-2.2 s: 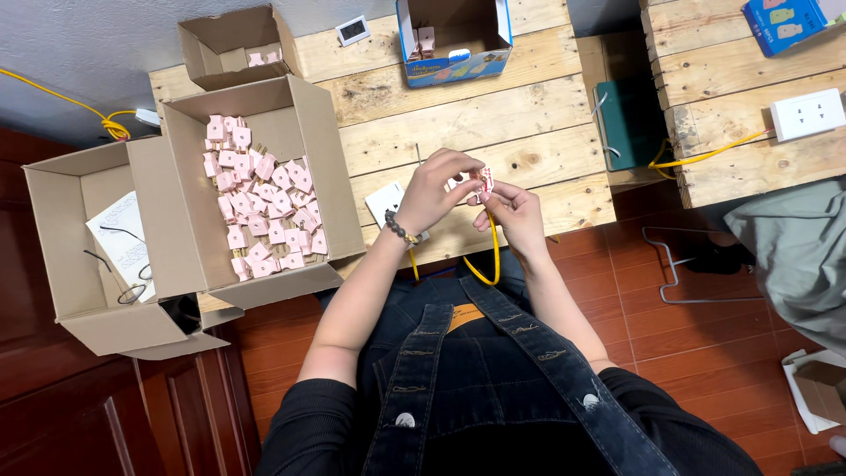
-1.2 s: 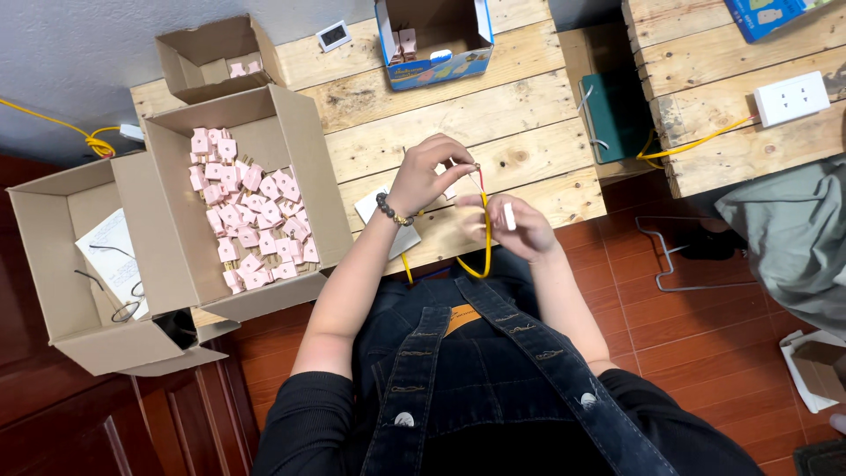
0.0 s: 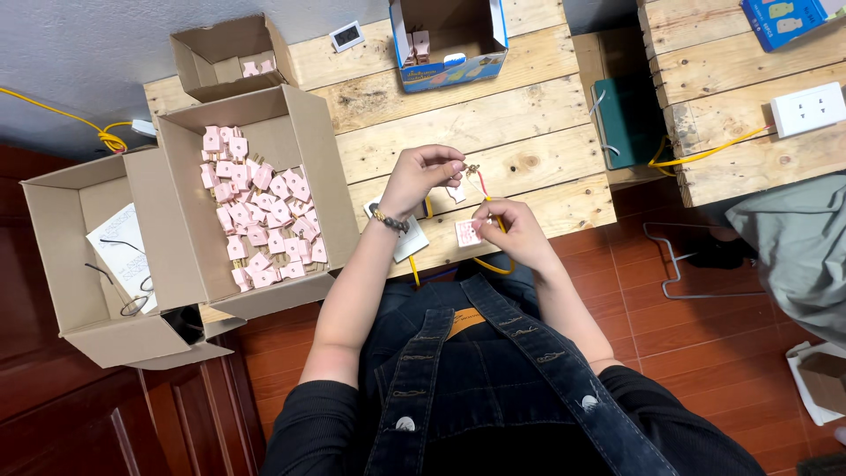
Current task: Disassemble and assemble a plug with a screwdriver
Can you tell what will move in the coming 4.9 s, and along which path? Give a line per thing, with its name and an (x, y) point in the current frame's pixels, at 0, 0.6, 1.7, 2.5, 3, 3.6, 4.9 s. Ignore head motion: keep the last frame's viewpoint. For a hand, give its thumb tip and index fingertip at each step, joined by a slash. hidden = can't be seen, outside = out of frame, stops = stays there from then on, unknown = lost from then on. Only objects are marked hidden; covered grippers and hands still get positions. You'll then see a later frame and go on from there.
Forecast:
pink plug body half: (468, 233) (477, 235) (474, 223) (479, 224) (510, 211) (549, 197) (499, 204)
yellow cable with stripped wires: (509, 262) (513, 269) (507, 269) (504, 269) (524, 259) (550, 256) (519, 256)
brass plug pin: (471, 168) (455, 182) (465, 220) (470, 219) hidden hidden (487, 196)
brass plug pin: (472, 175) (472, 175) (472, 175) (472, 175) hidden hidden (478, 206)
left hand: (461, 165)/(463, 157) (443, 182)/(443, 171) (456, 218)/(459, 212) (456, 216)/(463, 214) (472, 196)/(478, 166) (471, 170)/(471, 164) (473, 209)/(468, 191)
right hand: (477, 226)/(470, 230) (489, 233)/(481, 233) (484, 213)/(475, 207) (481, 220)/(478, 207) (507, 205)/(507, 196) (547, 188)/(548, 178) (507, 200)/(496, 186)

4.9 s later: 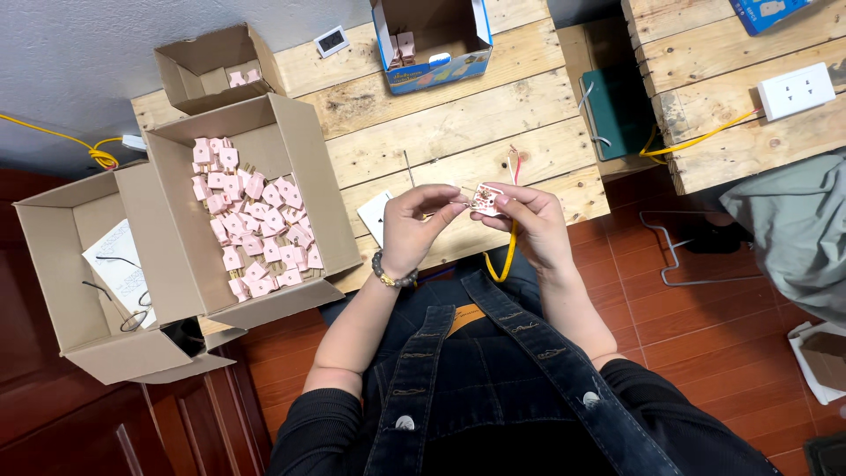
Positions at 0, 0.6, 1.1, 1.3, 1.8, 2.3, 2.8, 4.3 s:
yellow and blue screwdriver: (411, 177) (411, 177) (411, 177) (411, 177) (411, 177) (411, 182) (374, 211) (468, 269)
yellow cable with stripped wires: (510, 251) (509, 256) (507, 258) (504, 258) (507, 253) (508, 249) (507, 250) (494, 255)
left hand: (462, 207)/(456, 190) (459, 207)/(467, 204) (457, 208)/(468, 212) (456, 206)/(467, 212) (412, 188)/(413, 183) (413, 198)/(409, 183) (353, 223)/(347, 203) (443, 263)/(430, 246)
right hand: (495, 196)/(484, 183) (485, 211)/(478, 189) (478, 216)/(477, 191) (477, 213)/(478, 190) (486, 200)/(487, 178) (488, 200)/(490, 176) (485, 201)/(487, 178) (474, 204)/(482, 182)

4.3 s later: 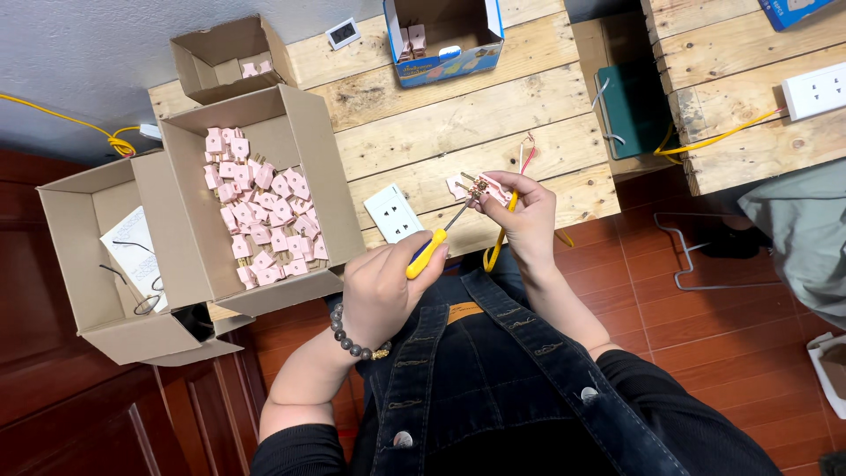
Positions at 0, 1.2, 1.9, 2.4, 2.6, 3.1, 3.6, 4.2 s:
yellow and blue screwdriver: (436, 241) (360, 255) (387, 213) (346, 213) (367, 225) (304, 288) (368, 275) (337, 271)
left hand: (443, 254)/(431, 236) (447, 238)/(454, 211) (449, 235)/(478, 206) (439, 227)/(461, 201) (446, 237)/(481, 215) (426, 227)/(448, 184) (448, 248)/(475, 233) (440, 240)/(464, 210)
right hand: (479, 197)/(488, 175) (475, 192)/(484, 170) (464, 194)/(474, 170) (474, 189)/(485, 166) (467, 191)/(478, 170) (469, 192)/(480, 170) (469, 193)/(479, 169) (461, 196)/(474, 173)

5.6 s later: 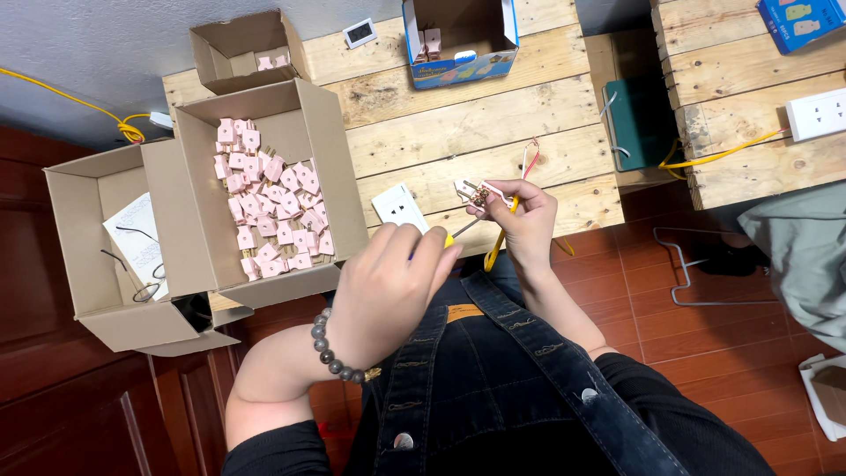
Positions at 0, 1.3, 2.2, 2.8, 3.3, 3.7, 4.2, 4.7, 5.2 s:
pink plug body half: (488, 198) (495, 198) (501, 195) (507, 193) (502, 194) (497, 194) (500, 192) (537, 167) (544, 170)
yellow and blue screwdriver: (449, 239) (461, 227) (453, 227) (447, 228) (432, 240) (446, 245) (445, 239) (432, 172) (429, 156)
yellow cable with stripped wires: (496, 249) (497, 250) (500, 247) (500, 249) (498, 249) (500, 246) (532, 202) (531, 235) (543, 241)
brass plug pin: (472, 186) (481, 182) (486, 179) (489, 179) (484, 180) (479, 179) (486, 176) (526, 155) (535, 154)
brass plug pin: (467, 196) (475, 190) (478, 186) (481, 184) (477, 189) (473, 186) (478, 183) (521, 165) (527, 164)
left hand: (456, 251)/(440, 237) (465, 233)/(445, 185) (470, 233)/(448, 167) (454, 231)/(491, 191) (421, 235)/(468, 184) (494, 258)/(495, 205) (463, 245)/(513, 214) (421, 192)/(433, 160) (433, 173)/(436, 161)
right hand: (483, 194)/(485, 181) (491, 197)/(500, 183) (492, 194)/(500, 180) (498, 193)/(508, 180) (498, 193)/(502, 182) (494, 194)/(501, 183) (498, 190)/(500, 184) (542, 163)/(543, 149) (556, 175)/(550, 154)

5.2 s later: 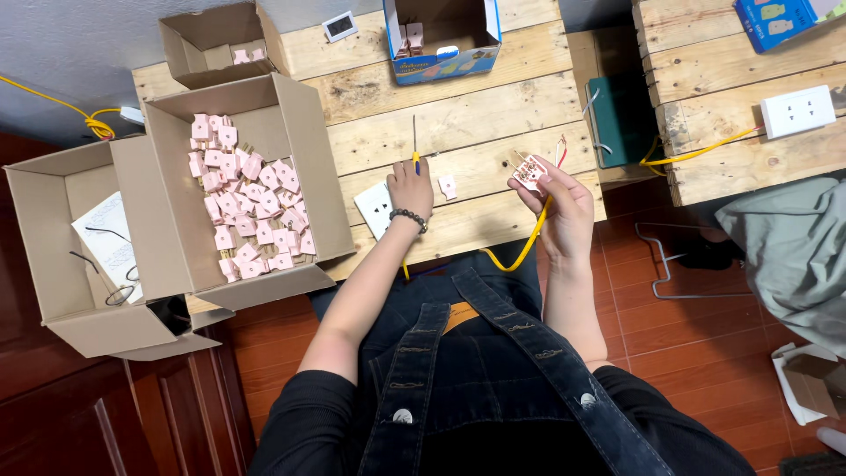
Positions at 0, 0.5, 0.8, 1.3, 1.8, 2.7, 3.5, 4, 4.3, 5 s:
pink plug body half: (530, 173) (518, 177) (513, 178) (490, 197) (480, 205) (455, 204) (390, 254) (386, 260) (413, 224) (526, 190)
pink plug cover half: (448, 186) (452, 188) (454, 189) (455, 199) (449, 199) (455, 187) (372, 250) (372, 260) (395, 224) (534, 193)
yellow cable with stripped wires: (529, 245) (527, 241) (523, 239) (503, 243) (493, 248) (521, 229) (408, 261) (448, 261) stops
brass plug pin: (513, 167) (501, 173) hidden hidden hidden (430, 192) hidden hidden hidden (514, 169)
left hand: (419, 174)/(423, 161) (450, 191)/(454, 190) (453, 192)/(451, 178) (480, 207)/(485, 189) (471, 212)/(477, 197) (441, 203)/(447, 183) (387, 255)/(384, 243) (384, 258)/(380, 249) (408, 221)/(408, 209) (444, 153)/(443, 157)
right hand: (542, 178)/(535, 157) (530, 184)/(520, 158) (535, 181)/(515, 159) (515, 188)/(486, 174) (474, 210)/(471, 181) (521, 162)/(528, 114) (351, 212)/(340, 174) (368, 211)/(357, 192) (416, 229)/(410, 205) (527, 187)/(522, 179)

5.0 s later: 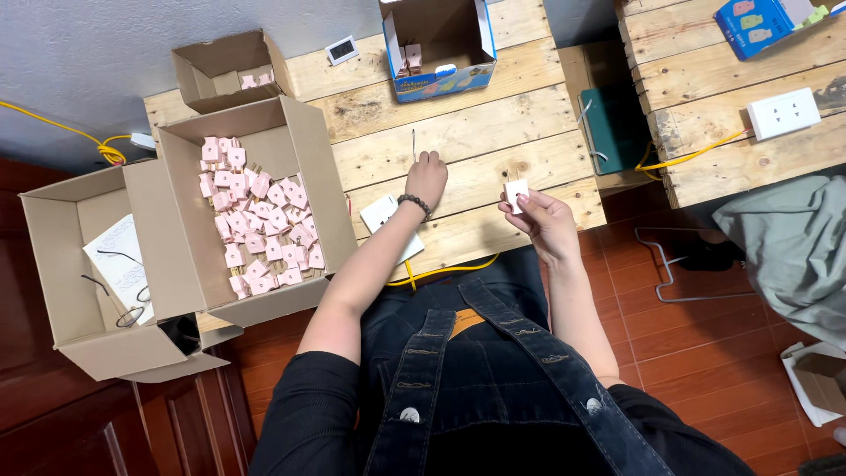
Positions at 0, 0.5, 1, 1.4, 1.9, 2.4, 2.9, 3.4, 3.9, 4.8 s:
pink plug body half: (517, 197) (518, 198) (516, 199) (504, 196) (473, 209) (466, 206) (465, 209) (485, 202) (515, 195) (505, 199)
pink plug cover half: (517, 194) (518, 196) (516, 197) (504, 193) (473, 206) (466, 203) (465, 206) (485, 199) (515, 192) (505, 197)
brass plug pin: (520, 175) (519, 175) (517, 177) (498, 181) (471, 187) (468, 184) (465, 186) (485, 177) (518, 170) (507, 174)
brass plug pin: (505, 177) (507, 178) (506, 178) (486, 182) (460, 188) (456, 185) (453, 187) (474, 179) (506, 171) (495, 175)
left hand: (438, 166)/(437, 169) (440, 172)/(441, 175) (431, 169)/(433, 172) (443, 173)/(441, 171) (468, 210)/(467, 209) (465, 215)/(461, 211) (467, 212)/(450, 195) (428, 164)/(426, 159) (432, 169)/(431, 170) (474, 181)/(474, 175)
right hand: (518, 194)/(514, 187) (520, 198)/(514, 189) (518, 199)/(512, 190) (502, 204)/(503, 188) (467, 223)/(472, 198) (467, 219)/(470, 194) (467, 219)/(470, 192) (487, 207)/(482, 190) (515, 198)/(513, 184) (507, 205)/(505, 189)

